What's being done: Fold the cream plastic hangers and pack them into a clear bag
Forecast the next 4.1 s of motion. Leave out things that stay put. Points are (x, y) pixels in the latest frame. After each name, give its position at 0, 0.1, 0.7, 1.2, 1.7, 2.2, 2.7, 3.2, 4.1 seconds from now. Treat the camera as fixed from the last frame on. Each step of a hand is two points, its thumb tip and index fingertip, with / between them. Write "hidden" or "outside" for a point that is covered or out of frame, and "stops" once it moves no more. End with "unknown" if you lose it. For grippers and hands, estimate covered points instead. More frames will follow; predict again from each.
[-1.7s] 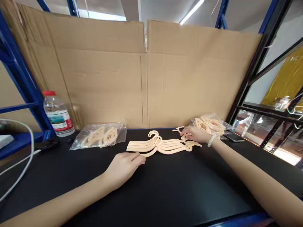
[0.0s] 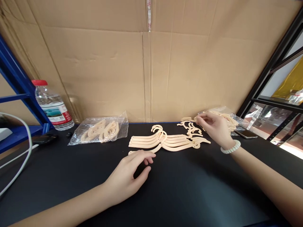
cream plastic hanger: (161, 145) (161, 145) (161, 146) (169, 146) (180, 140) (185, 140) (184, 143) (184, 150) (182, 152)
small cream hanger end piece: (191, 120) (178, 126) (138, 152) (133, 146) stops
left hand: (148, 166)/(156, 158) (151, 169)/(157, 158) (147, 155)/(147, 165) (143, 150)/(139, 158) (142, 150)/(142, 153) (143, 151)/(141, 155) (142, 153)/(141, 156) (143, 155)/(140, 159) (145, 154)/(137, 156)
right hand: (197, 118)/(196, 120) (189, 125)/(186, 128) (170, 156)/(166, 150) (178, 151)/(180, 151) (182, 146)/(181, 144) (185, 141)/(181, 140) (185, 144)/(180, 140) (183, 153)/(177, 148) (183, 155)/(177, 150)

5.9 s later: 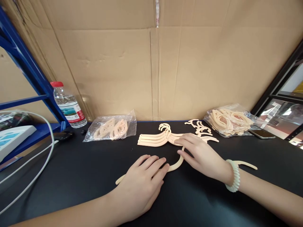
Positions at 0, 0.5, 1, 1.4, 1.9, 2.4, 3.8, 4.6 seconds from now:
cream plastic hanger: (168, 140) (168, 135) (168, 132) (169, 134) (169, 134) (169, 134) (169, 133) (186, 121)
cream plastic hanger: (168, 137) (168, 131) stops
cream plastic hanger: (168, 134) (167, 129) stops
small cream hanger end piece: (122, 178) (122, 181) (121, 179) (126, 165) (130, 167) stops
small cream hanger end piece: hidden hidden (192, 122) (192, 122) (192, 122) (187, 121) (143, 147) (127, 126)
left hand: (161, 184)/(176, 170) (166, 190)/(176, 170) (163, 182)/(171, 167) (156, 168)/(167, 163) (167, 194)/(181, 197) (166, 195)/(178, 197) (151, 147)/(150, 156) (142, 136)/(140, 139)
right hand: (180, 151)/(174, 145) (169, 144)/(168, 139) (188, 134)/(183, 131) (195, 138)/(195, 137) (200, 119)/(196, 118) (186, 121)/(183, 122) (185, 137)/(185, 137) (198, 133)/(195, 131)

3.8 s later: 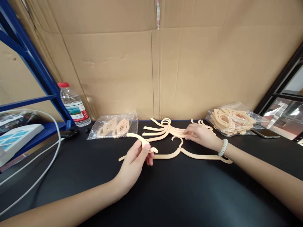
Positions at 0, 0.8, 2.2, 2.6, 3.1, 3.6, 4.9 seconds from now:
cream plastic hanger: (169, 132) (186, 119) (186, 132) (185, 136) (182, 137) (177, 136) (181, 152)
small cream hanger end piece: (143, 141) (130, 121) (134, 126) (134, 127) (133, 127) (127, 126) (131, 158)
left hand: (152, 143)/(151, 152) (142, 132)/(141, 135) (142, 133)/(139, 137) (144, 137)/(138, 140) (143, 137)/(137, 139) (139, 134)/(133, 136) (161, 191)/(173, 189)
right hand: (186, 135)/(186, 135) (198, 130)/(195, 128) (197, 135)/(193, 132) (197, 137)/(193, 135) (196, 140)/(192, 137) (192, 146)/(187, 141) (207, 162)/(208, 165)

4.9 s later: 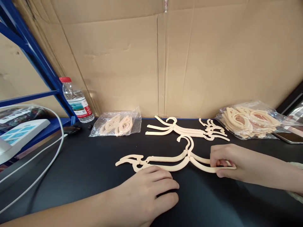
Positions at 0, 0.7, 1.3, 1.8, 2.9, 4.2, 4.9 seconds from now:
cream plastic hanger: (174, 129) (174, 129) (174, 129) (174, 129) (174, 129) (174, 129) (197, 118)
small cream hanger end piece: (131, 162) (132, 165) (135, 157) (137, 164) stops
small cream hanger end piece: hidden hidden hidden (220, 121) (223, 120) (134, 147) (124, 133)
left hand: (164, 203)/(179, 201) (165, 194)/(177, 190) (164, 184)/(173, 180) (164, 184)/(178, 183) (166, 183)/(180, 186) (158, 148)/(155, 150) (147, 136)/(144, 136)

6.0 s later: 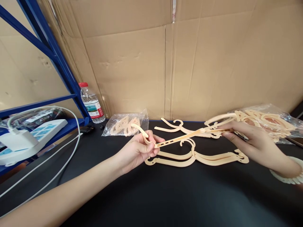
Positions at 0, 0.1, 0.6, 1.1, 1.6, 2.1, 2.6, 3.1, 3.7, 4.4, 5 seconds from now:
cream plastic hanger: (201, 132) (203, 133) (197, 134) (193, 115) (191, 129) (202, 167) (199, 160) (195, 155) (193, 150) stops
small cream hanger end piece: (143, 133) (143, 132) (138, 131) (138, 133) (146, 138) (142, 149) (137, 160) (141, 159) (143, 152) (144, 156) (144, 156)
left hand: (159, 144)/(152, 145) (159, 143)/(150, 144) (156, 141)/(146, 139) (156, 136)/(151, 137) (164, 157)/(168, 153) (167, 165)/(168, 166) (167, 168)/(178, 163) (172, 185)/(182, 161) (173, 176)/(177, 153) (171, 179)/(188, 167) (174, 184)/(194, 175)
right hand: (224, 134)/(219, 133) (225, 135)/(219, 133) (223, 138)/(216, 134) (221, 134)/(216, 131) (221, 143)/(223, 145) (238, 168)/(240, 166) (230, 167)/(226, 160) (219, 165)/(211, 156) (215, 157)/(207, 147) (220, 141)/(214, 136) (226, 128)/(218, 129)

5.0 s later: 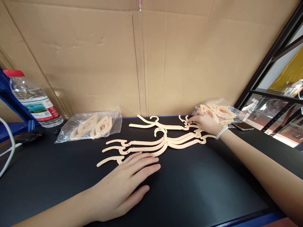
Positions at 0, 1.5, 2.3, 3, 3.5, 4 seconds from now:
cream plastic hanger: (157, 124) (157, 124) (156, 124) (167, 109) (176, 116) (175, 123)
small cream hanger end piece: (188, 119) (136, 162) (130, 155) (101, 137) (93, 130) (96, 132)
left hand: (144, 184)/(162, 170) (154, 162)/(157, 164) (147, 161)/(145, 163) (127, 141)/(124, 143) (116, 138)/(115, 139) (118, 142)/(116, 145)
right hand: (193, 121)/(187, 122) (158, 164)/(159, 161) (176, 129)/(175, 130) (186, 124)/(188, 125) (187, 127)/(183, 124) (187, 128)/(182, 126)

